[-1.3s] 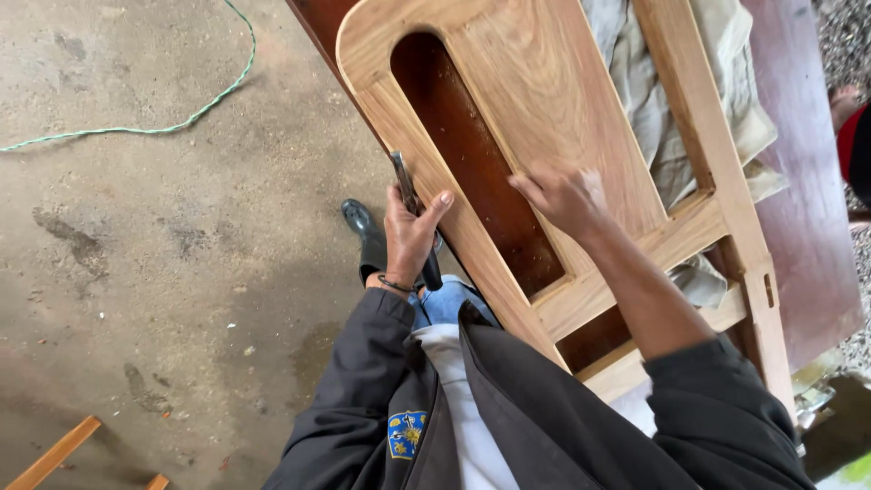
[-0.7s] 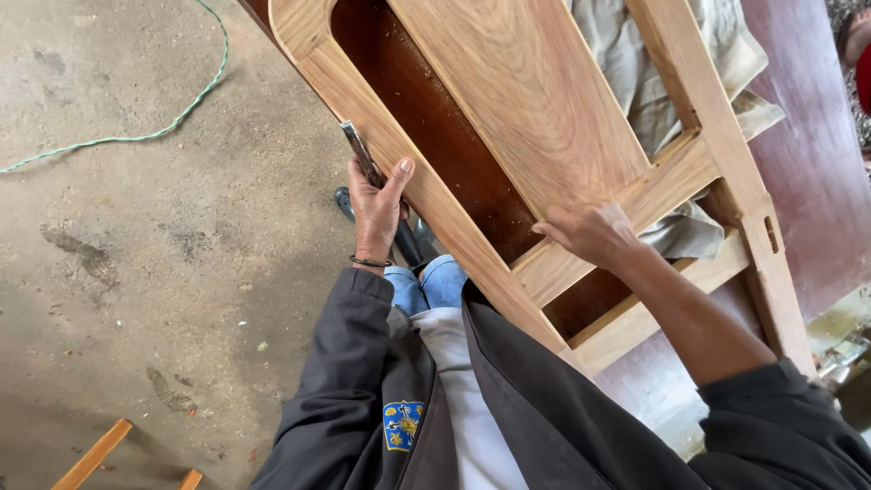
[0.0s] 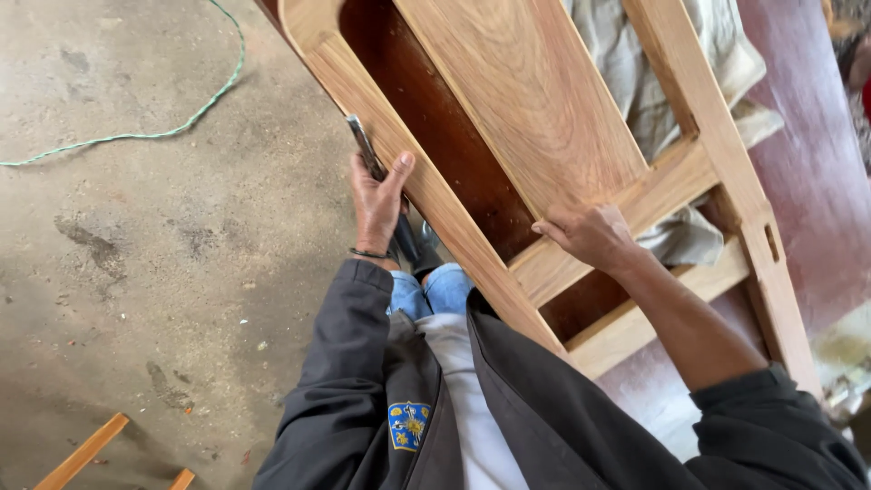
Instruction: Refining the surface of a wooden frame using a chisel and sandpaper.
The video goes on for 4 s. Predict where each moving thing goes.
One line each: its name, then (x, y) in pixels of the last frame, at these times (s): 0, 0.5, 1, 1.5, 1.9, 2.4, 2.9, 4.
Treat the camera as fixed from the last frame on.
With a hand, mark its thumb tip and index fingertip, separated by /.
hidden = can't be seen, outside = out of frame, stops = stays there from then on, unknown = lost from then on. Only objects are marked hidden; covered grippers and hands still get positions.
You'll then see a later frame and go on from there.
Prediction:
metal chisel with black handle: (380, 176) (376, 173) (365, 164) (369, 163) (374, 167) stops
small piece of sandpaper: (543, 220) (520, 189) outside outside (510, 169) (532, 202) (474, 113) (487, 130)
right hand: (536, 228)/(560, 229) (515, 199)/(536, 201) outside/(417, 8) (386, 2)/(419, 5) (503, 176)/(519, 178) (528, 208)/(546, 215) (467, 121)/(484, 123) (479, 139)/(494, 140)

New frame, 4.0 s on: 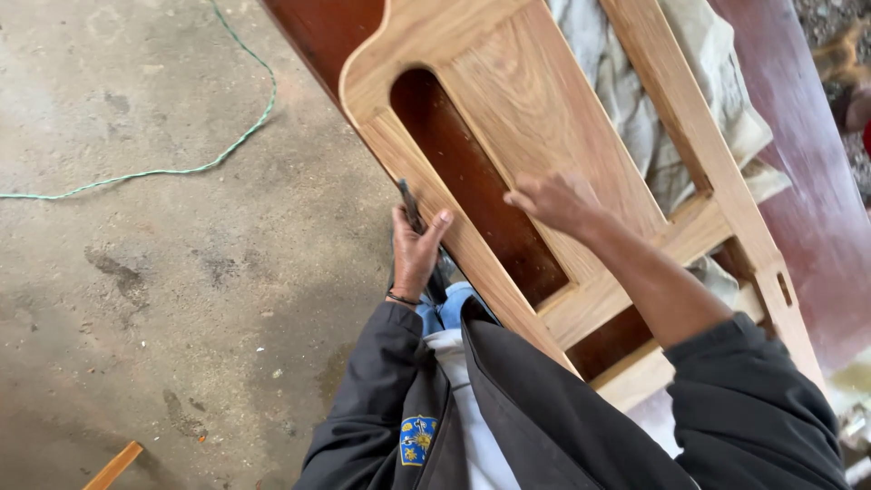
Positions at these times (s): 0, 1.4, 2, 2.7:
small piece of sandpaper: (516, 192) (435, 75) (575, 282) (434, 70)
right hand: (509, 200)/(522, 200) (426, 90)/(448, 88) (567, 288)/(585, 291) (422, 87)/(448, 84)

